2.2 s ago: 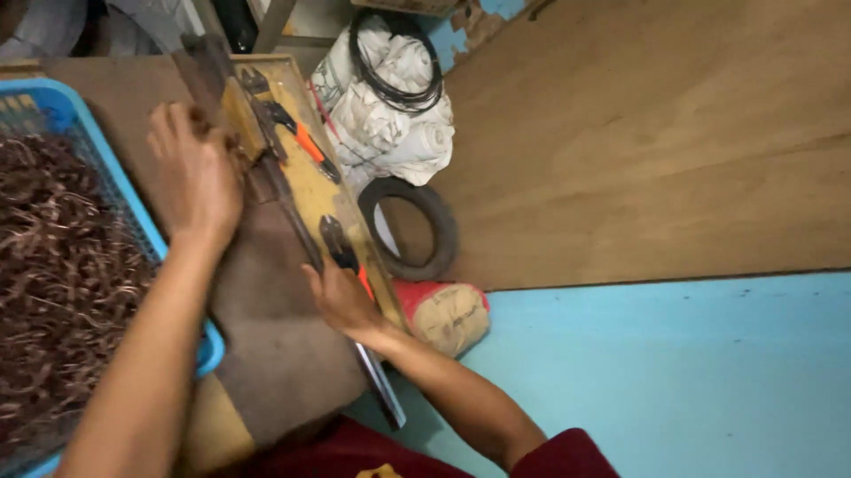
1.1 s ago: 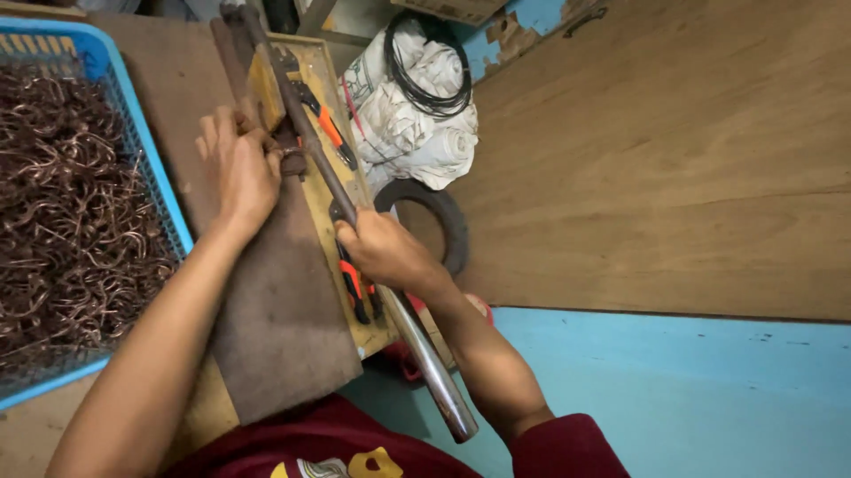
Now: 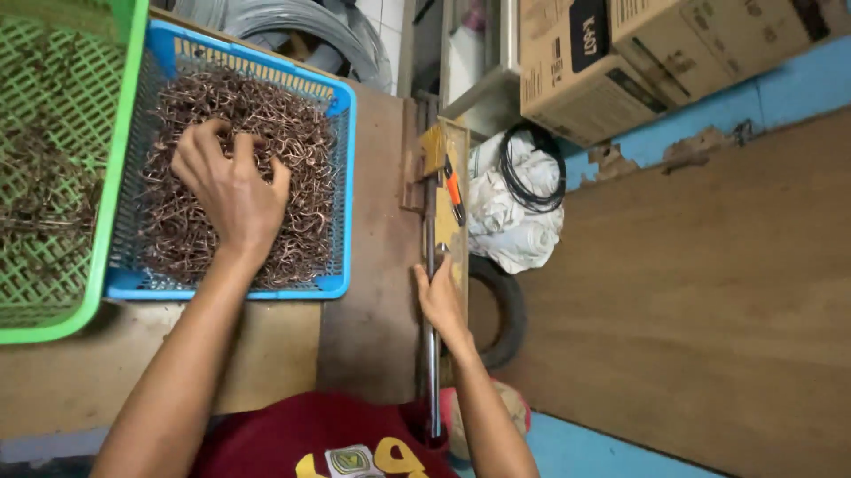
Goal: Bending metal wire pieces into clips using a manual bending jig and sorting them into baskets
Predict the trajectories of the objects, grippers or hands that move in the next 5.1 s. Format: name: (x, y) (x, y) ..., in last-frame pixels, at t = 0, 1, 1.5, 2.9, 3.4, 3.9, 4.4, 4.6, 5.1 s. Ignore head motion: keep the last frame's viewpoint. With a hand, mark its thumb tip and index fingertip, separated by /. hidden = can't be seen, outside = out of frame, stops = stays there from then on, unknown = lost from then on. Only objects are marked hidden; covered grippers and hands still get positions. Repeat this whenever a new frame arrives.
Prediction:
small copper wire clip pieces: hidden hidden hidden outside outside (46, 157) (229, 160) (288, 168) (393, 173)
left hand: (263, 161)/(257, 155) (36, 229)/(13, 223) outside outside outside (25, 169)/(11, 163) (206, 162)/(201, 155) (282, 167)/(276, 158) (381, 170)/(369, 167)
right hand: (417, 266)/(444, 253) (117, 222)/(116, 173) (65, 223)/(48, 171) (20, 163)/(26, 163) (32, 165)/(40, 154) (64, 166)/(65, 152) (252, 164)/(249, 155) (355, 192)/(370, 172) (426, 282)/(433, 277)

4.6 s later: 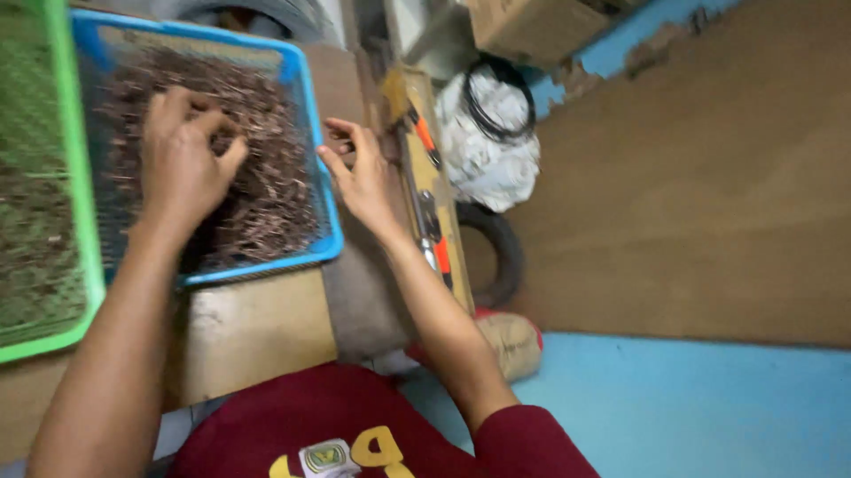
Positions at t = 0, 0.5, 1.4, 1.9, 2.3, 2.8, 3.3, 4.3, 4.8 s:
long steel lever handle of the bending jig: (414, 199) (418, 216) (472, 178) (465, 184) (461, 186) (457, 190) (430, 206) (423, 207) (420, 210)
small copper wire clip pieces: (247, 137) (355, 126) (397, 128) (394, 126) (391, 129) (379, 126) (380, 120) stops
left hand: (241, 137)/(232, 129) (342, 124)/(330, 123) (383, 126)/(374, 123) (377, 128)/(371, 126) (370, 131)/(370, 128) (370, 123)/(365, 119) (374, 114)/(373, 110) (374, 113)/(370, 114) (374, 116)/(365, 113)
right hand: (321, 149)/(331, 125) (413, 229)/(419, 224) (447, 183)/(478, 210) (441, 187)/(468, 214) (438, 191)/(466, 218) (434, 197)/(462, 217) (416, 216)/(424, 237) (414, 216)/(412, 227) (406, 213)/(418, 238)

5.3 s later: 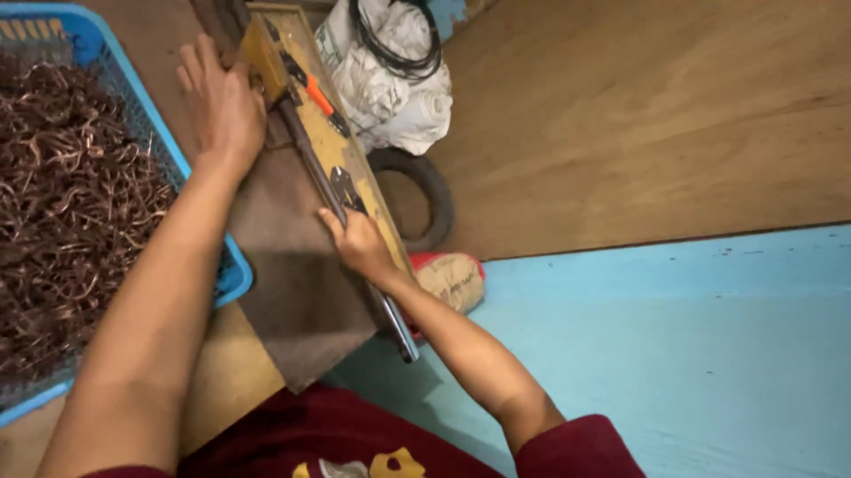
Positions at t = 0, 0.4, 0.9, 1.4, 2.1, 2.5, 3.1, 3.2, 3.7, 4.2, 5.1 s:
long steel lever handle of the bending jig: (332, 203) (331, 199) (334, 208) (331, 200) (355, 185) (335, 203) (326, 200) stops
small copper wire clip pieces: hidden hidden hidden hidden (270, 115) (259, 131) (208, 202) (175, 221) hidden hidden hidden
left hand: (255, 88)/(245, 68) (247, 96)/(247, 81) (258, 92)/(240, 87) (257, 103)/(248, 92) (262, 132)/(257, 131) (236, 146)/(235, 147) (174, 220)/(165, 219) (153, 240)/(145, 239) outside outside outside
right hand: (322, 218)/(342, 219) (326, 210)/(333, 223) (329, 229)/(349, 219) (328, 211)/(338, 230) (339, 212)/(364, 227) (323, 227)/(342, 234) (248, 217)/(232, 175) (210, 218)/(193, 207) (62, 278)/(24, 268) outside outside

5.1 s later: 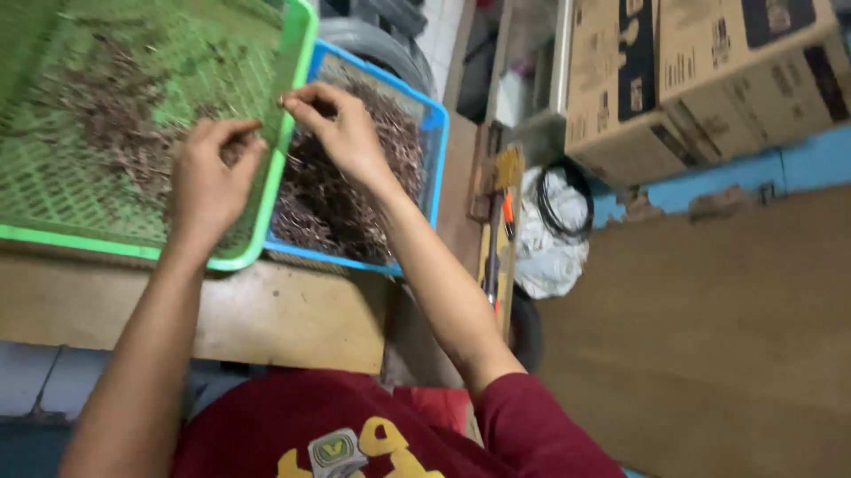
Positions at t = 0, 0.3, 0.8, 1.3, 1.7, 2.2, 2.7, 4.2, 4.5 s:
long steel lever handle of the bending jig: (493, 248) (493, 248) (493, 248) (493, 248) (493, 248) (501, 259) (514, 276) (525, 266) (509, 273)
small copper wire clip pieces: (278, 106) (350, 139) (430, 174) (478, 190) (492, 202) (496, 202) (497, 203) (487, 187) (488, 189)
left hand: (261, 147)/(252, 127) (348, 152)/(341, 134) (428, 176)/(432, 169) (458, 200)/(459, 189) (473, 206)/(471, 201) (478, 198)/(474, 194) (479, 201)/(474, 197) (481, 189)/(478, 187) (483, 188)/(479, 186)
right hand: (285, 99)/(285, 96) (358, 135)/(356, 126) (420, 185)/(420, 181) (457, 201)/(463, 196) (476, 207)/(474, 207) (498, 253)/(514, 244) (499, 279)/(499, 285) (511, 278)/(507, 277) (499, 283)/(499, 277)

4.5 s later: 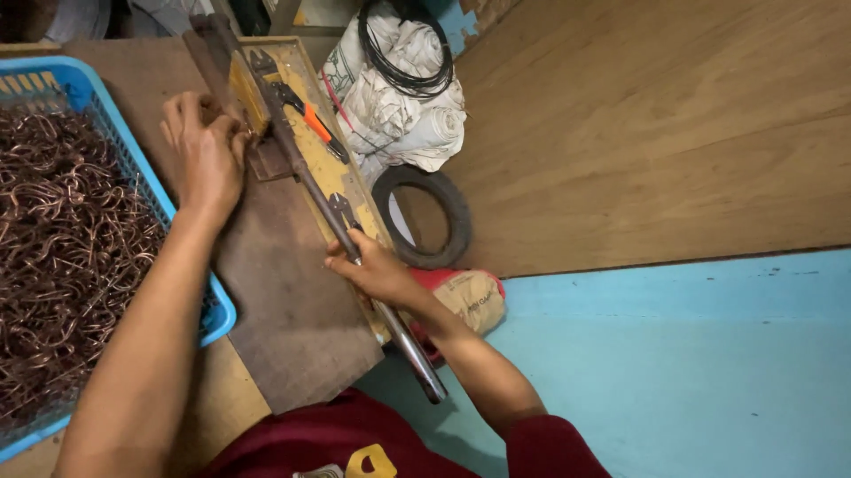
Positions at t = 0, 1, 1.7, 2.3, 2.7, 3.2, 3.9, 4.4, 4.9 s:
small copper wire clip pieces: (253, 133) (252, 135) (247, 126) hidden hidden hidden hidden (267, 144) (229, 183)
left hand: (245, 136)/(236, 138) (247, 132)/(238, 130) (242, 122)/(235, 128) (218, 135)/(223, 112) (244, 135)/(235, 128) (233, 139)/(238, 134) (254, 148)/(245, 141) (261, 150)/(245, 154) (220, 194)/(207, 197)
right hand: (331, 261)/(331, 248) (327, 250)/(347, 264) (322, 240)/(336, 258) (322, 246)/(337, 260) (323, 246)/(339, 265) (322, 245)/(336, 267) (328, 249)/(340, 268) (325, 242)/(354, 268) (322, 253)/(342, 268)

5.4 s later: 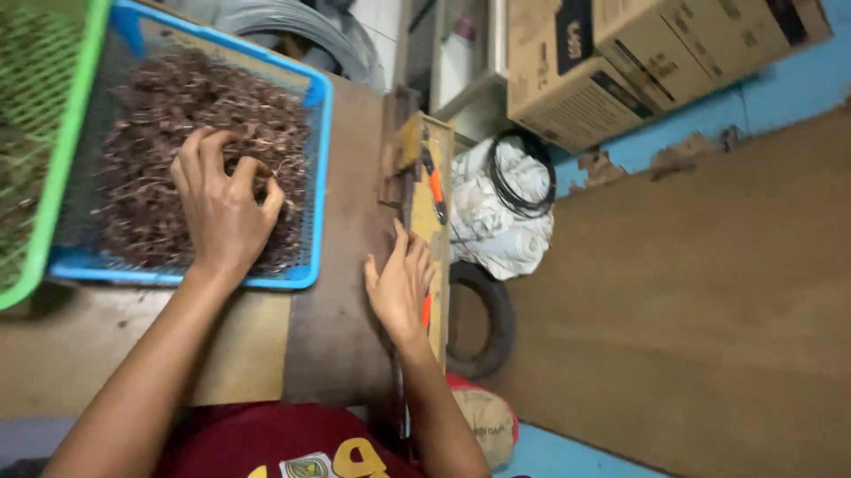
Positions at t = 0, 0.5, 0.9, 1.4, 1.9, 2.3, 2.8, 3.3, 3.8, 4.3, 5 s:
long steel lever handle of the bending jig: (404, 246) (404, 246) (404, 246) (404, 246) (404, 246) (404, 246) (404, 246) (404, 246) (416, 271) (451, 255) (445, 257)
small copper wire clip pieces: hidden hidden hidden hidden outside (171, 128) (307, 168) (337, 176) (352, 182) (398, 182) (402, 181)
left hand: (262, 182)/(254, 180) (29, 183)/outside outside outside outside (131, 162)/(105, 148) (264, 171)/(260, 163) (300, 170)/(296, 167) (339, 179)/(332, 177) (376, 175)/(369, 186) (378, 178)/(378, 174)
right hand: (372, 261)/(399, 222) (161, 218)/(160, 177) outside outside outside (155, 146)/(172, 121) (305, 168)/(306, 161) (378, 237)/(399, 223) (394, 280)/(402, 274) (418, 260)/(433, 252) (417, 259)/(428, 255)

